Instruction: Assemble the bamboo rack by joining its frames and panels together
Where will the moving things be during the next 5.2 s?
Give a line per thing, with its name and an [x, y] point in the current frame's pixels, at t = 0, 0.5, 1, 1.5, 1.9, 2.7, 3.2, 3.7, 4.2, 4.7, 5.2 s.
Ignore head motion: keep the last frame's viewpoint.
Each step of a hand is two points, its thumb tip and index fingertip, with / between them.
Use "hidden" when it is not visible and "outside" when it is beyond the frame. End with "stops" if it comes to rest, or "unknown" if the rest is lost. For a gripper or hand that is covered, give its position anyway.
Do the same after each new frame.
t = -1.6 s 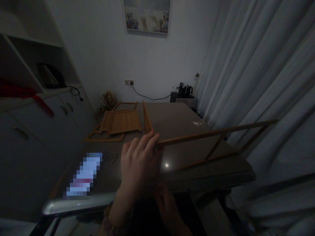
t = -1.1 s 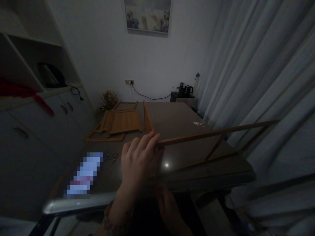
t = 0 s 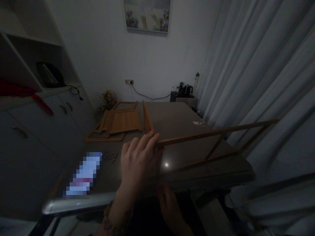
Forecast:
right hand: [160, 189]/[156, 190] [157, 191]/[153, 186] [158, 187]/[161, 186] [156, 192]/[153, 190] [156, 190]/[152, 191] [155, 191]/[150, 191] [158, 195]/[152, 188] [160, 194]/[159, 190] [158, 192]/[159, 194] [159, 189]/[159, 189] [160, 193]/[158, 187]

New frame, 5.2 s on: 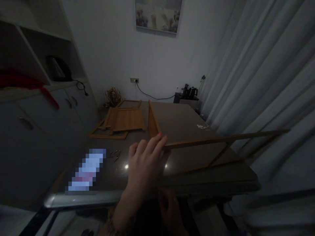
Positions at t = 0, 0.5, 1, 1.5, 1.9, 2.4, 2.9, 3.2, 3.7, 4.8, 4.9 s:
right hand: [161, 196]/[159, 189] [157, 197]/[151, 189] [157, 198]/[151, 190] [158, 198]/[155, 195] [163, 199]/[155, 194] [163, 197]/[156, 192] [161, 199]/[152, 194] [159, 199]/[150, 195] [162, 194]/[158, 186] [161, 198]/[155, 196] [159, 201]/[152, 197]

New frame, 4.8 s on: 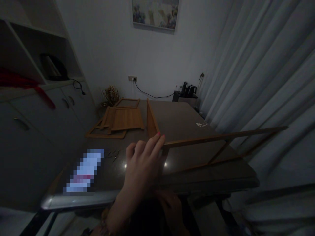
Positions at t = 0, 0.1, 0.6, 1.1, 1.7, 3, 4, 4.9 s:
right hand: [160, 197]/[154, 195] [159, 200]/[151, 196] [158, 195]/[152, 191] [160, 194]/[161, 185] [161, 193]/[159, 191] [164, 193]/[154, 186] [154, 196]/[149, 194] [156, 199]/[154, 192]

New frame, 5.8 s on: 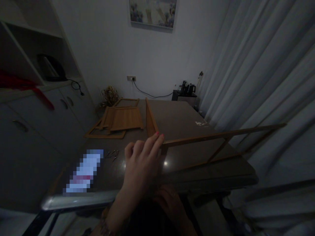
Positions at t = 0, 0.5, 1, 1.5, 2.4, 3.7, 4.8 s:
right hand: [155, 198]/[154, 197] [161, 189]/[158, 187] [161, 191]/[157, 182] [157, 191]/[153, 187] [156, 196]/[150, 189] [163, 192]/[162, 184] [154, 196]/[152, 195]

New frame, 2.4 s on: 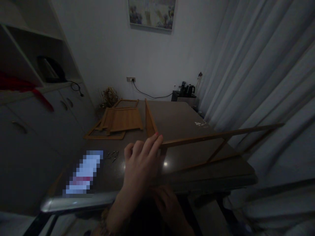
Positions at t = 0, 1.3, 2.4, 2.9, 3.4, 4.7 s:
right hand: [155, 196]/[150, 190] [163, 193]/[162, 185] [154, 197]/[152, 195] [163, 189]/[160, 183] [157, 193]/[153, 190] [155, 197]/[153, 193]

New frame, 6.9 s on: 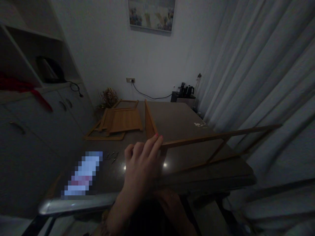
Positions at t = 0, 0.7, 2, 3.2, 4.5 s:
right hand: [158, 196]/[152, 195] [158, 192]/[154, 190] [159, 194]/[155, 189] [157, 191]/[152, 189] [160, 192]/[160, 195]

